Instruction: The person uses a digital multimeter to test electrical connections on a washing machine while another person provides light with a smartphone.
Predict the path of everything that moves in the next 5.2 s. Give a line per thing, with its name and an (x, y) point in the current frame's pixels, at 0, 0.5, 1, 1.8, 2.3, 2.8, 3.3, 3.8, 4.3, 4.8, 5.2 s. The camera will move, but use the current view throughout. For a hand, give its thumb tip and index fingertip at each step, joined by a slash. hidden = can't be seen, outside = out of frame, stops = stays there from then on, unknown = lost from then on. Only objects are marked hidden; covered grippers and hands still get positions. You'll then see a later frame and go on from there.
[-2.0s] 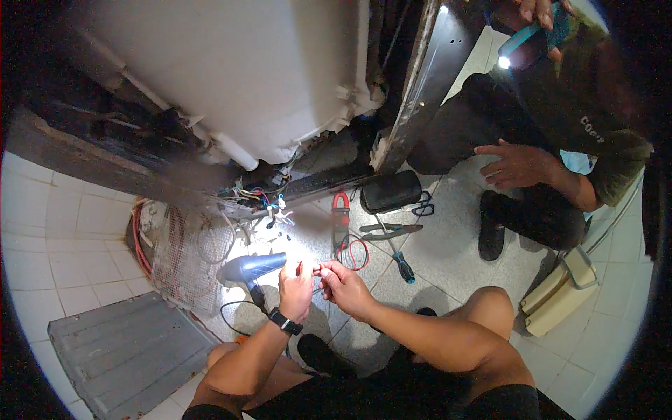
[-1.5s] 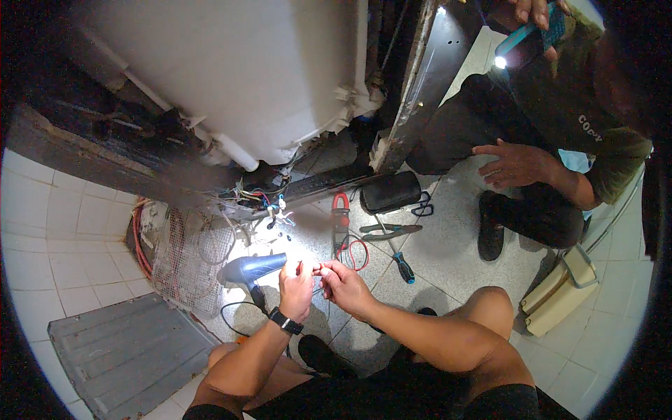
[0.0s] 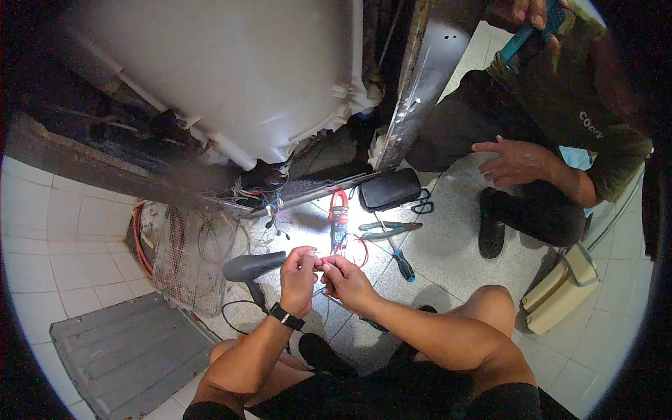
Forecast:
red multimeter test probe: (324, 267) (325, 267) (327, 270) (345, 252) (331, 235) (329, 246) (319, 245) stops
black multimeter test probe: (316, 271) (316, 271) (315, 267) (335, 263) (330, 248) (325, 251) (314, 254) hidden hidden hidden hidden
left hand: (312, 254)/(315, 251) (311, 255)/(315, 251) (310, 252)/(314, 249) (326, 257)/(332, 255) (293, 250)/(295, 250) (304, 247)/(301, 238) (315, 251)/(314, 246) (313, 251)/(313, 245) stops
right hand: (326, 265)/(319, 267) (326, 266)/(319, 268) (325, 268)/(326, 266) (336, 255)/(338, 259) (325, 240)/(330, 236) (324, 249)/(330, 238) (321, 246)/(327, 237) (324, 249)/(325, 238) (328, 246)/(324, 237) stops

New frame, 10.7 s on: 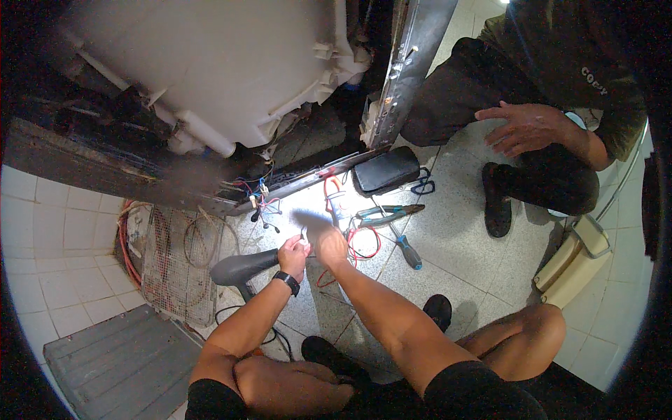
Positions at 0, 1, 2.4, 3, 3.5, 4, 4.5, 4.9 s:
red multimeter test probe: hidden hidden (331, 251) (335, 255) (332, 257) (335, 259) (341, 258) (396, 266)
black multimeter test probe: hidden hidden (337, 260) (341, 264) (341, 266) (342, 262) (350, 260) (351, 274)
left hand: (302, 243)/(302, 235) (301, 242)/(301, 234) (314, 254)/(315, 252) (322, 255)/(322, 254) (323, 256)/(322, 256) (327, 258)/(327, 257) (333, 258)/(332, 257) (379, 288)/(380, 284)
right hand: (315, 237)/(313, 226) (314, 239)/(314, 228) (335, 254)/(336, 246) (338, 258)/(338, 252) (338, 259)/(338, 254) (341, 260)/(346, 239) (348, 258)/(359, 237) (397, 269)/(398, 265)

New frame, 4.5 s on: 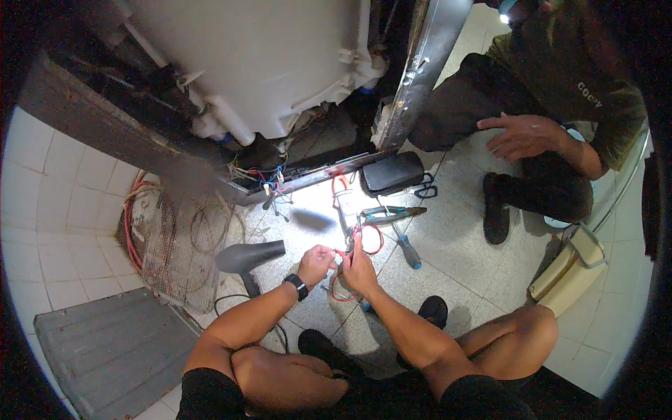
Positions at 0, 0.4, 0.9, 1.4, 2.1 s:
red multimeter test probe: (341, 254) (393, 267) (389, 267) hidden hidden
black multimeter test probe: (351, 255) (351, 269) (351, 285) stops
left hand: (334, 254)/(333, 253) (376, 286)/(377, 282) (364, 400)/(370, 389) unknown
right hand: (349, 255)/(360, 235) (394, 269)/(395, 265) (393, 264)/(393, 254) (380, 283)/(373, 274) (392, 254)/(390, 247)

